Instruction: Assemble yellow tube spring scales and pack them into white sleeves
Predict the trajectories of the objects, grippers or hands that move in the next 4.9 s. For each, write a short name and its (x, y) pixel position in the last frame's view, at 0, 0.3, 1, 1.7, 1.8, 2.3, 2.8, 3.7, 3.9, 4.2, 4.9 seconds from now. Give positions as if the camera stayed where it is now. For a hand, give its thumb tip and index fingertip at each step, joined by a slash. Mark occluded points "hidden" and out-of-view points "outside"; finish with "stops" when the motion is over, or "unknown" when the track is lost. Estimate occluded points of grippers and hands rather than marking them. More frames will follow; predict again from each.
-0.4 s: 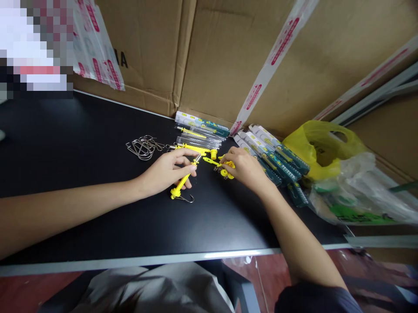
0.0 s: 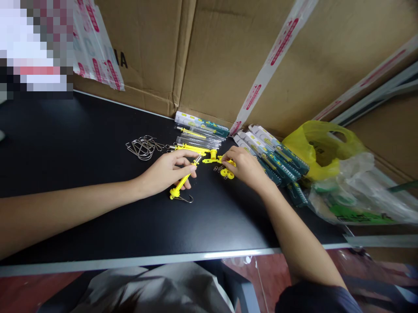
yellow eyelet stem: (211, 161) (212, 160) (212, 160) (208, 162) (208, 162) (207, 164) stops
right hand: (224, 161)/(223, 164) (223, 155)/(222, 157) (214, 159)/(217, 160) (209, 164)/(209, 160) (209, 163)/(208, 161) (203, 168)/(206, 163) (202, 167)/(210, 164) (203, 164)/(206, 162) stops

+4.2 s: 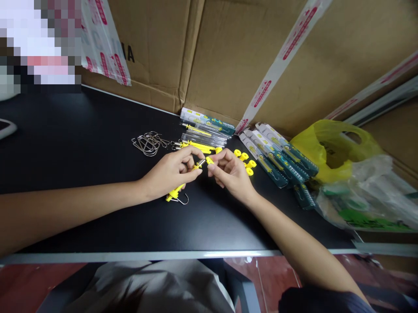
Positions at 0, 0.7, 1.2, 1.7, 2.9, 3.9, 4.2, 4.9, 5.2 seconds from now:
left hand: (201, 173)/(203, 161) (201, 173)/(203, 162) (202, 171)/(204, 162) (203, 171)/(204, 165) (205, 169)/(208, 169) (205, 169)/(208, 170) stops
right hand: (208, 165)/(213, 162) (210, 165)/(211, 163) (209, 166)/(210, 163) (218, 161)/(218, 164) (216, 145)/(215, 143) (212, 146)/(207, 141) stops

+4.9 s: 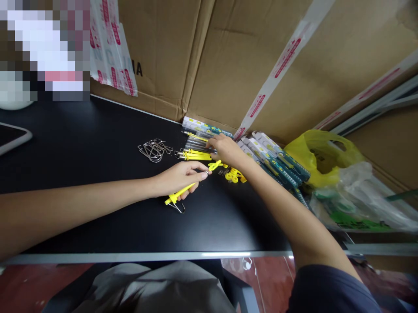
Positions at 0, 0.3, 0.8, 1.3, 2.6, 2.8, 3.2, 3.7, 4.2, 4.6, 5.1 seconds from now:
yellow scale rod with hook and spring: (185, 190) (185, 190) (185, 189) (185, 177) (188, 184) (188, 186) (189, 188) (189, 188) (189, 189) (194, 185) (197, 183)
yellow eyelet stem: (216, 165) (216, 165) (216, 166) (209, 151) (219, 163) (221, 165) (221, 167) (223, 168) (224, 166) (230, 163) (234, 162)
clear plastic tube: (202, 146) (203, 146) (204, 144) (251, 144) (256, 149) (248, 152) (241, 157) (241, 157) (232, 161) (234, 163) (238, 160)
left hand: (209, 175)/(209, 175) (210, 175)/(210, 175) (208, 175)/(210, 175) (203, 163)/(205, 160) (208, 174)/(211, 168) (209, 175)/(212, 171) (210, 181)/(208, 174) (211, 181)/(205, 174) (211, 180)/(206, 170) (208, 181)/(211, 168) (207, 182)/(209, 162)
right hand: (212, 154)/(208, 148) (212, 153)/(209, 149) (216, 147)/(211, 143) (241, 151)/(248, 150) (249, 152)/(251, 154) (240, 156)/(243, 157) (235, 160)/(237, 158) (236, 160)/(239, 158) (227, 166)/(230, 161) (230, 166)/(229, 156) (228, 167)/(220, 163)

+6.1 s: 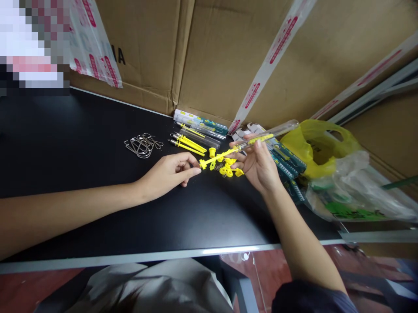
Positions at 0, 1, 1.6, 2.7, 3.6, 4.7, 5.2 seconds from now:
yellow scale rod with hook and spring: (216, 158) (217, 164) (216, 167) (211, 167) (193, 145) (198, 150) (199, 150)
yellow eyelet stem: (260, 139) (263, 143) (260, 143) (242, 145) (238, 132) (241, 144) (242, 144)
clear plastic tube: (268, 136) (238, 154) (236, 156) (225, 158) (211, 140) (216, 147) (217, 148)
left hand: (201, 171)/(197, 171) (201, 176)/(194, 180) (199, 177)/(193, 182) (201, 180)/(202, 168) (188, 146)/(181, 153) (189, 149)/(183, 158) (189, 149)/(182, 159)
right hand: (257, 139)/(247, 137) (222, 160)/(225, 156) (218, 162)/(219, 160) (215, 161)/(214, 162) (223, 165)/(221, 164) (260, 140)/(259, 143) (258, 141)/(257, 144)

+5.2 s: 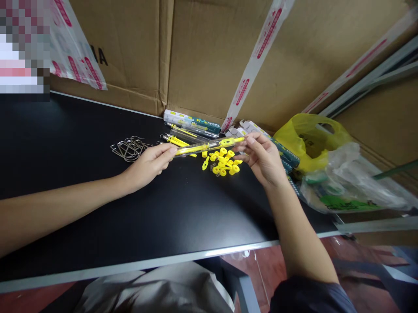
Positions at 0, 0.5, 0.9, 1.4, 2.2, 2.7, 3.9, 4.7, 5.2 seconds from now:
yellow eyelet stem: (231, 142) (231, 143) (230, 144) (229, 145) (221, 141) (221, 144) (223, 149) (222, 153) (221, 150)
clear plastic tube: (206, 147) (206, 148) (205, 149) (204, 148) (197, 145) (197, 146) (200, 151) stops
yellow end cap: hidden hidden hidden (235, 162) (235, 161) (242, 151) (239, 148) (236, 153) (234, 148)
left hand: (178, 150)/(172, 160) (178, 150)/(174, 161) (178, 150)/(174, 161) (178, 149)/(173, 159) (172, 140)/(172, 155) (173, 140)/(173, 156) (176, 144)/(172, 158) stops
right hand: (247, 137)/(248, 141) (243, 140)/(243, 141) (241, 141)/(240, 143) (237, 145)/(236, 143) (230, 163)/(236, 162) (238, 154)/(244, 150) (238, 148)/(241, 142) (240, 140)/(237, 148) (237, 145)/(239, 149)

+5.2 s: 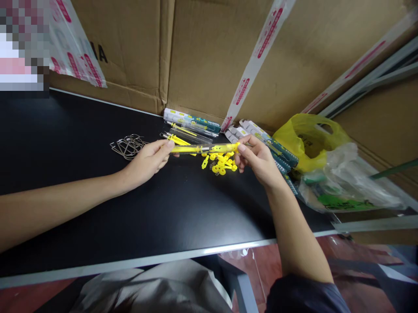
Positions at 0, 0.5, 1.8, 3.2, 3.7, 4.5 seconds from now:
yellow end cap: (234, 147) (231, 152) (228, 152) stops
left hand: (176, 142)/(173, 156) (177, 145)/(173, 158) (177, 145)/(177, 162) (181, 152)/(175, 164) (185, 156)/(186, 155) (185, 156)/(186, 156)
right hand: (237, 144)/(239, 148) (232, 146)/(234, 157) (232, 150)/(233, 149) (229, 155)/(232, 150) (236, 152)/(235, 153) (239, 169)/(236, 168)

